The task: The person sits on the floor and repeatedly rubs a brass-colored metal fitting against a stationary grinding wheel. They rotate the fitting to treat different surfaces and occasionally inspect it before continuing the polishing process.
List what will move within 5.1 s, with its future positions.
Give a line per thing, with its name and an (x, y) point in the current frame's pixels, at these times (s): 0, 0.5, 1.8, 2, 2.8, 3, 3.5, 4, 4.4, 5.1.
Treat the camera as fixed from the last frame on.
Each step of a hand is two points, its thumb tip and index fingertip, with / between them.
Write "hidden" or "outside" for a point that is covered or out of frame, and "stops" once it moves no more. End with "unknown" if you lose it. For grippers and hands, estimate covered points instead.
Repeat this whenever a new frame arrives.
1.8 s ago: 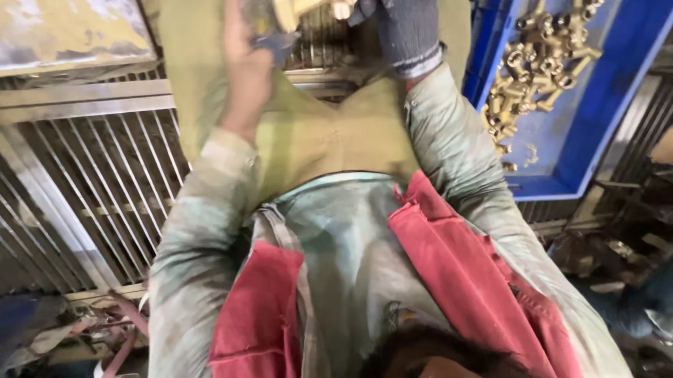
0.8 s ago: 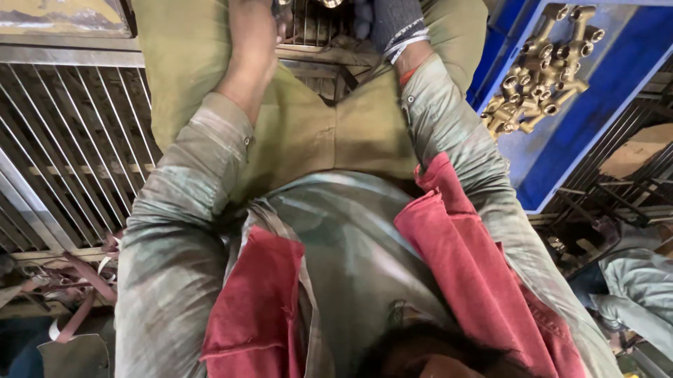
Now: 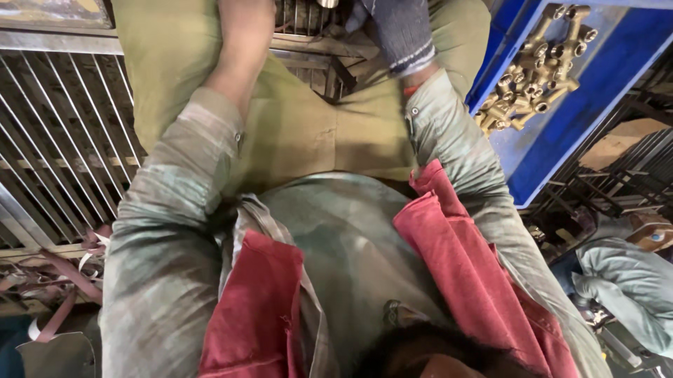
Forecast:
brass faucet fitting: (327, 3) (379, 55) (309, 22) (310, 26) (321, 56) (265, 46) outside hidden hidden outside
right hand: (354, 5)/(359, 8) (406, 71)/(432, 40) (327, 35)/(321, 8) (330, 26)/(319, 11) (336, 66)/(351, 30) (323, 93)/(322, 41) (488, 96)/(499, 85) (472, 91)/(474, 94) (460, 78)/(466, 86) (431, 78)/(403, 51)

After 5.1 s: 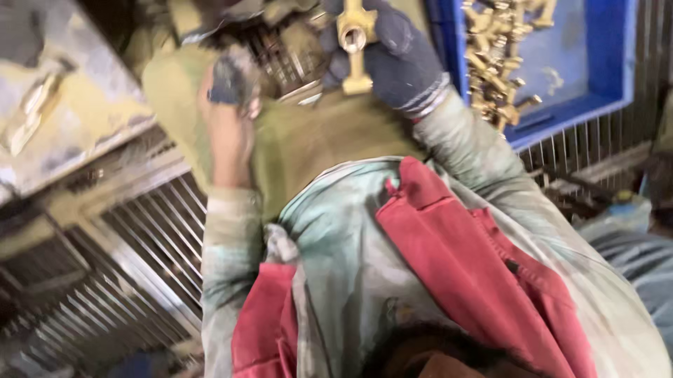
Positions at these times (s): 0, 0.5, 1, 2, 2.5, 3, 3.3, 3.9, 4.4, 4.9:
brass faucet fitting: (355, 34) (285, 80) (296, 66) (271, 35) (286, 44) (242, 18) (246, 30) (255, 29) (274, 27) (261, 25)
left hand: (222, 73)/(232, 60) (228, 95)/(251, 88) (258, 88)/(256, 55) (258, 54)/(252, 32) (252, 80)/(270, 83) (192, 35)/(203, 27) (204, 35)/(214, 33) (243, 36)/(222, 26) (232, 45)/(241, 42) (256, 24)/(272, 15)
right hand: (363, 45)/(340, 36) (324, 103)/(306, 55) (309, 84)/(301, 50) (266, 6)/(280, 39) (303, 55)/(304, 25) outside outside/(276, 3) (289, 1)/(289, 26) outside/(305, 9) (241, 30)/(245, 14)

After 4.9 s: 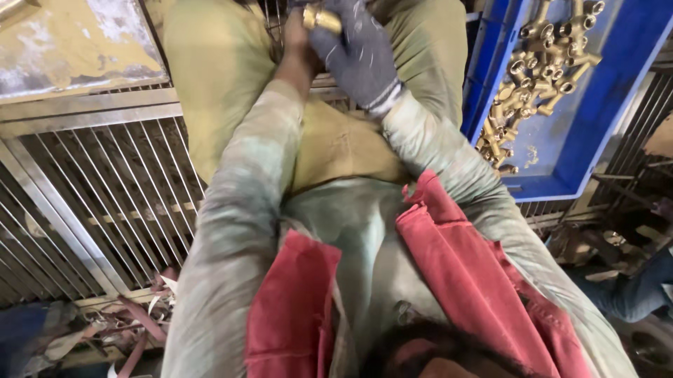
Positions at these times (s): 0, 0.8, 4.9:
left hand: (302, 8)/(323, 6) (263, 16)/(270, 11) (263, 37)/(257, 11)
right hand: (325, 30)/(333, 15) outside/(350, 15) unknown

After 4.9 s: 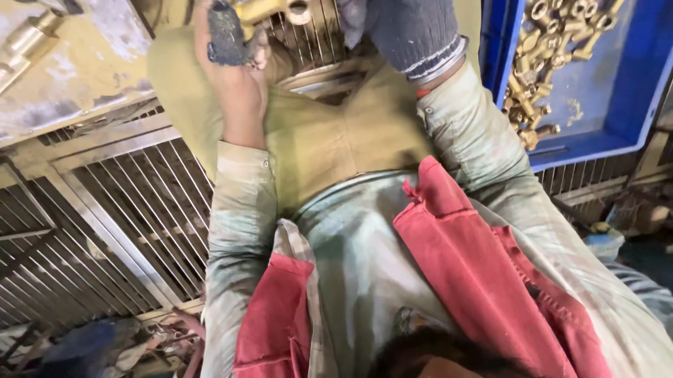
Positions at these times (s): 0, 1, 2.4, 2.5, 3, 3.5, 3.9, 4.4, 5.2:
brass faucet fitting: (286, 6) (305, 12) (329, 1) outside (286, 8) (299, 19) (315, 18) (314, 24) (283, 15)
left hand: (228, 29)/(219, 4) (288, 34)/(276, 22) (266, 11)/(287, 7) outside (238, 18)/(241, 6) (296, 27)/(272, 13) (259, 16)/(271, 22) (283, 11)/(293, 22) (259, 25)/(249, 7)

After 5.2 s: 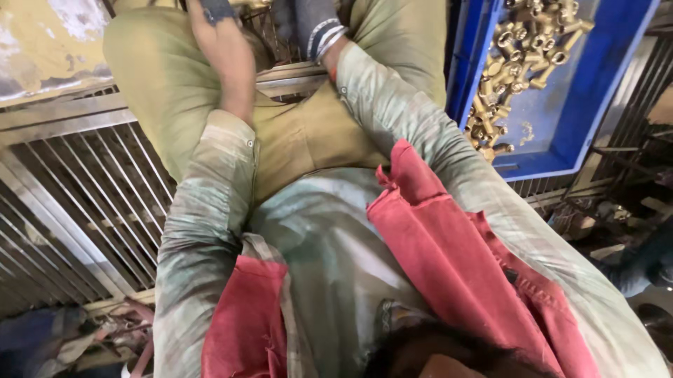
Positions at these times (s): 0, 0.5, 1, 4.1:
left hand: (225, 13)/outside outside/(233, 5) unknown
right hand: outside outside/(315, 10) (315, 5)/(309, 6) unknown

